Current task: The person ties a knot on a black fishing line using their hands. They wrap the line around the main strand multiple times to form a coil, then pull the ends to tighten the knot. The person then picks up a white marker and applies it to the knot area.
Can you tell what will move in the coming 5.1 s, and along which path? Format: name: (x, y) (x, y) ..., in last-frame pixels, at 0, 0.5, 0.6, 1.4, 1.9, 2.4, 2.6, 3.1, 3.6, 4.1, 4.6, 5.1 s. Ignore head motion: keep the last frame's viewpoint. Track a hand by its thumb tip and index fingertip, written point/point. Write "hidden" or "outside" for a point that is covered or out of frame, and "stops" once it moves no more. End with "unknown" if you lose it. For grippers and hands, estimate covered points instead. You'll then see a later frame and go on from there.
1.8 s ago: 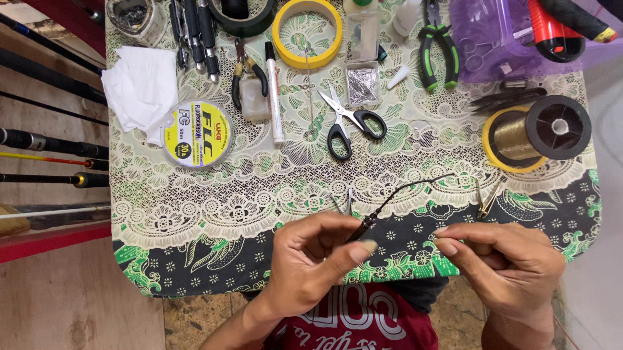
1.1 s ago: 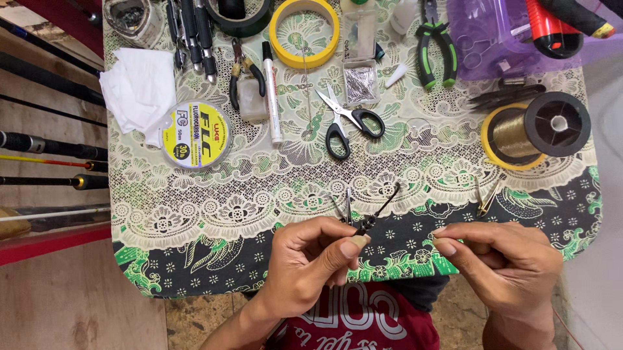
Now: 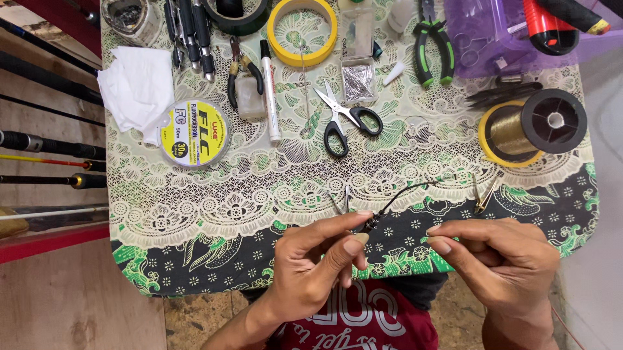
left hand: (357, 243)/(367, 217) (373, 251)/(357, 231) (368, 248)/(352, 238) (369, 248)/(362, 223) (369, 244)/(367, 220) (366, 248)/(372, 221) (365, 248)/(374, 221) (379, 253)/(360, 243) (375, 251)/(369, 238) (376, 243)/(360, 232) (376, 244)/(359, 230) (374, 248)/(367, 229)
right hand: (433, 238)/(437, 229) (427, 237)/(431, 228) (426, 238)/(431, 227) (424, 242)/(429, 229) (423, 240)/(430, 228) (423, 238)/(430, 228) (422, 239)/(428, 229) (420, 244)/(424, 231) (416, 243)/(420, 232) (417, 256)/(422, 247) (422, 251)/(429, 241) (419, 249)/(425, 239)

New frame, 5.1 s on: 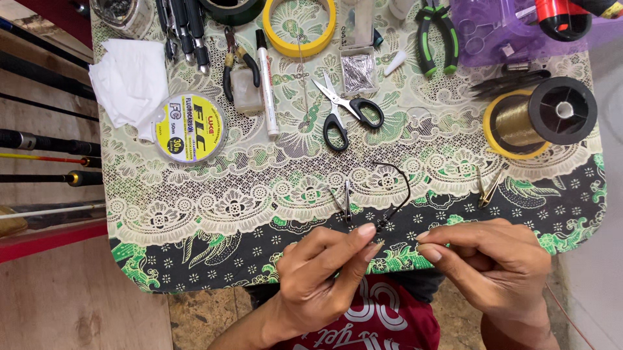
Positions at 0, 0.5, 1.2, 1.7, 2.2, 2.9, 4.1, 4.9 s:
black rod tip with black cord: (382, 224) (386, 229) (383, 230) (384, 228) (380, 219) (375, 221) (370, 232) (369, 234)
left hand: (373, 246)/(366, 227) (372, 250)/(371, 229) (369, 251)/(366, 228) (372, 248)/(371, 233) (363, 239)/(367, 226) (364, 244)/(361, 227) (354, 256)/(362, 231) (357, 257)/(366, 223)
right hand: (420, 246)/(426, 235) (417, 246)/(424, 234) (413, 247)/(421, 235) (414, 246)/(422, 236) (421, 264)/(422, 259) (415, 252)/(415, 247) (416, 246)/(418, 238) (414, 251)/(416, 242)

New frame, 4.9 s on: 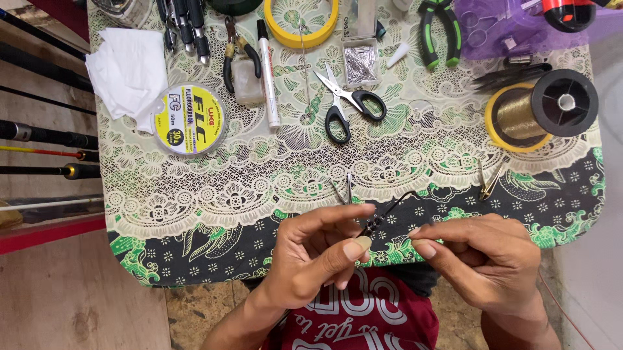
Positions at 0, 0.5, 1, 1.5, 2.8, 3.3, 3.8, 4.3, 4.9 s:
black rod tip with black cord: (374, 225) (377, 222) (380, 218) (371, 215) (373, 216) (364, 208) (358, 204) (355, 204) (359, 199)
left hand: (361, 247)/(370, 213) (374, 251)/(360, 236) (372, 240)/(365, 220) (371, 234)/(353, 206) (379, 241)/(372, 224) (383, 222)/(385, 214) (377, 217)/(378, 210) (374, 228)/(356, 201) (356, 220)/(346, 202)
right hand: (418, 241)/(419, 233) (418, 242)/(420, 232) (415, 243)/(418, 233) (413, 253)/(417, 246) (412, 233)/(413, 227) (402, 225)/(403, 224) (395, 223)/(395, 221) (397, 224)/(398, 222) (399, 226)/(401, 222)

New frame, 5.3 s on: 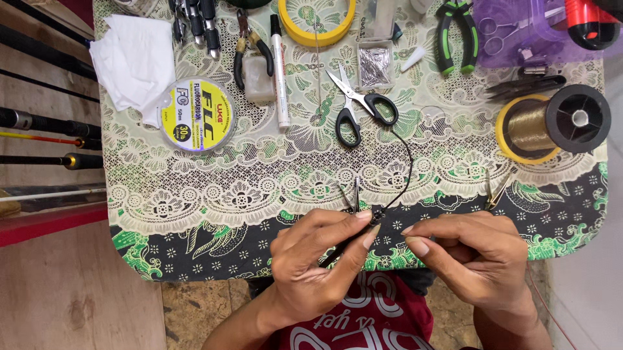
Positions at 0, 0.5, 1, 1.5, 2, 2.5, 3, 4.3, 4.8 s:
right hand: (411, 238)/(412, 234) (416, 239)/(417, 235) (417, 240)/(418, 234) (419, 240)/(420, 234) (419, 239)/(420, 234) (418, 240)/(419, 235) (425, 262)/(423, 256) (417, 248)/(416, 238) (415, 251)/(414, 240)

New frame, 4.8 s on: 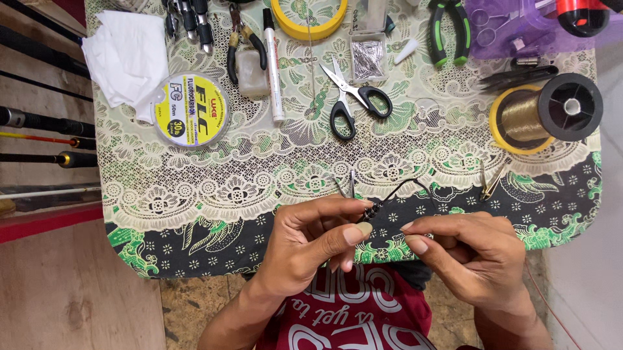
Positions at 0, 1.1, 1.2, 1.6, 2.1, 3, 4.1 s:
black rod tip with black cord: (372, 211) (376, 210) (375, 210) (375, 212) (374, 214) (376, 216) (388, 214)
left hand: (360, 232)/(368, 208) (369, 235)/(368, 211) (368, 235)/(367, 211) (367, 235)/(369, 211) (370, 238)/(363, 202) (392, 231)/(393, 221) (400, 225)/(398, 219)
right hand: (409, 240)/(408, 230) (412, 238)/(411, 228) (411, 239)/(412, 229) (410, 238)/(412, 228) (412, 237)/(411, 229) (410, 234)/(410, 229) (407, 202)/(410, 159)

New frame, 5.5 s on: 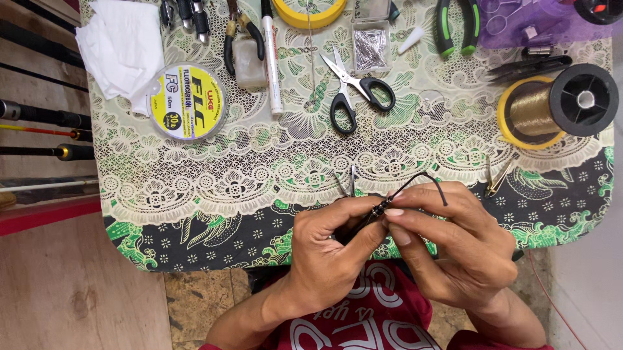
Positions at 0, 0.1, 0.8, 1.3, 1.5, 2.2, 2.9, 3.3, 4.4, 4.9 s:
black rod tip with black cord: (382, 206) (382, 206) (382, 206) (383, 206) (382, 206) (375, 201) (315, 191) (240, 173) (277, 171) (274, 171)
small white glue bottle: hidden hidden hidden hidden hidden hidden outside outside outside (253, 116)
left hand: (386, 221)/(386, 208) (385, 222)/(388, 206) (384, 219)/(387, 205) (385, 218)/(387, 203) (385, 218)/(386, 205) (383, 212)/(379, 201) (326, 206)/(327, 188) (260, 180)/(260, 164) (281, 178)/(283, 162) (274, 179)/(278, 164)
right hand: (395, 221)/(394, 215) (395, 221)/(395, 215) (394, 223)/(394, 216) (391, 223)/(389, 214) (390, 224)/(387, 213) (416, 218)/(413, 207) (416, 130)/(412, 110) (327, 55)/(339, 50) outside (245, 131)/(260, 126)

